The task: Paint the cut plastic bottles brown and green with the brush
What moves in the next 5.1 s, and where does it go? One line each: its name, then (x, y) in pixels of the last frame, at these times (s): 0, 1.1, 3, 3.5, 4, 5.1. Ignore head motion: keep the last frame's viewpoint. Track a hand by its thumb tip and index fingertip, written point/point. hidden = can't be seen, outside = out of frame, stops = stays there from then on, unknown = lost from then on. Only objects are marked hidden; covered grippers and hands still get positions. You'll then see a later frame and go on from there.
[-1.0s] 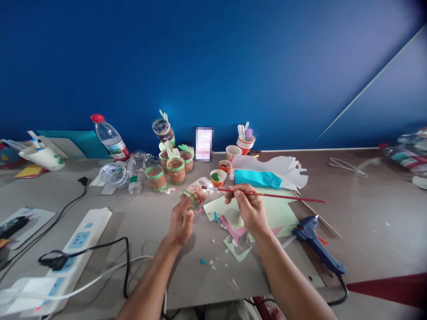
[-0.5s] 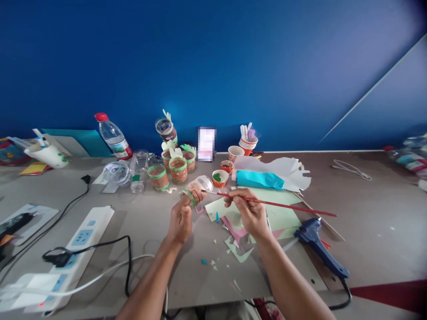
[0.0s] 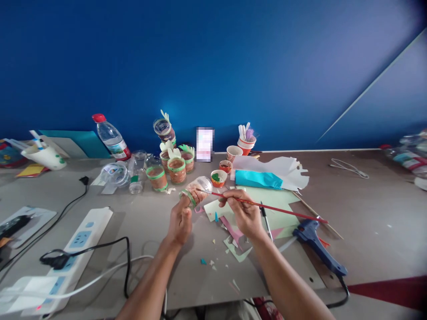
long red paintbrush: (263, 205) (257, 206) (260, 193) (258, 192) (256, 193) (264, 196)
right hand: (229, 199)/(224, 198) (225, 200)/(220, 201) (236, 188)/(233, 188) (233, 189)/(229, 190) (232, 189)/(228, 191) (243, 184)/(238, 181)

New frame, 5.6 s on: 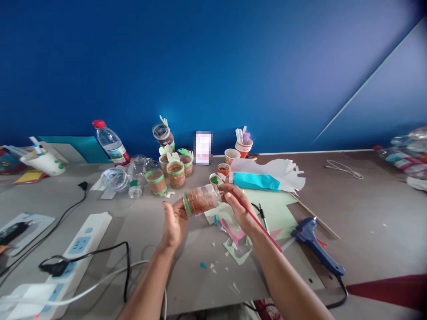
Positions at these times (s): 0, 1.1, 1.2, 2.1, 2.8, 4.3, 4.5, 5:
cut clear plastic bottle with green rim: (202, 199) (210, 202) (210, 201) (199, 191) stops
long red paintbrush: (250, 215) (254, 209) (255, 209) (262, 207) (262, 210) (263, 217) (258, 212) (261, 212)
left hand: (164, 201)/(196, 199) (170, 193)/(199, 202) (167, 191)/(199, 201) (158, 191)/(194, 186) (160, 192)/(196, 185) (168, 199)/(199, 190) (170, 203)/(196, 190) (172, 199)/(192, 190)
right hand: (226, 193)/(219, 187) (228, 202)/(231, 189) (229, 202)/(232, 189) (239, 194)/(223, 197) (228, 200)/(222, 204) stops

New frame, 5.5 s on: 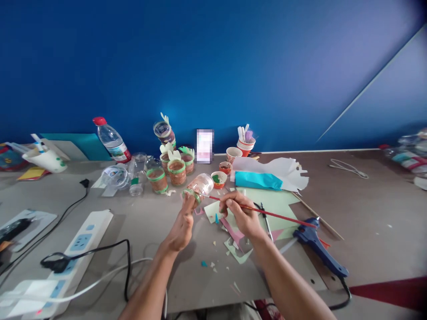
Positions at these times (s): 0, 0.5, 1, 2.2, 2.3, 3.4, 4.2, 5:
cut clear plastic bottle with green rim: (199, 187) (200, 187) (197, 186) (190, 184) (189, 185) (195, 188) stops
long red paintbrush: (260, 211) (262, 206) (260, 207) (284, 188) (277, 178) (258, 149) (238, 150) (257, 148)
left hand: (188, 215)/(196, 195) (202, 224)/(210, 198) (188, 219)/(194, 193) (162, 203)/(190, 182) (161, 203)/(191, 182) (166, 198)/(195, 184) stops
right hand: (230, 199)/(224, 205) (233, 198)/(227, 202) (231, 198)/(225, 203) (250, 178)/(246, 180) (245, 174)/(242, 177) (241, 156)/(238, 161) (230, 159)/(227, 162) (241, 155)/(240, 161)

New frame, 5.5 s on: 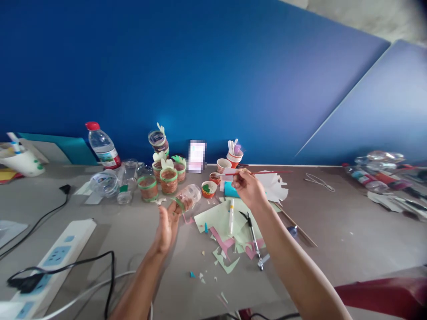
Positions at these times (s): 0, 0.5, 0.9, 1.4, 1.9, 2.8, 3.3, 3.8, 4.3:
long red paintbrush: (245, 173) (238, 195) (236, 199) (242, 200) (241, 200) (249, 200) stops
left hand: (159, 205)/(187, 194) (159, 206)/(190, 195) (161, 206)/(190, 194) (161, 205)/(191, 195) (160, 203)/(190, 194) (152, 198)/(184, 191) (149, 198)/(182, 190) stops
right hand: (238, 171)/(238, 174) (220, 195)/(216, 198) (216, 199)/(213, 203) (216, 199)/(213, 204) (218, 198)/(214, 201) (222, 196)/(218, 198) stops

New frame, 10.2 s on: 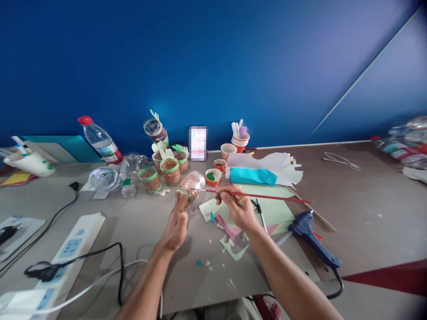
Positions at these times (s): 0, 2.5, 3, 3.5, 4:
long red paintbrush: (254, 196) (257, 188) (254, 191) (256, 188) (250, 186)
left hand: (179, 203)/(187, 193) (182, 214)/(195, 191) (192, 219)/(199, 192) (183, 216)/(193, 189) (181, 215)/(194, 191)
right hand: (222, 192)/(218, 195) (226, 186)/(223, 190) (227, 187)/(222, 189) (226, 186)/(223, 190) (227, 183)/(223, 185)

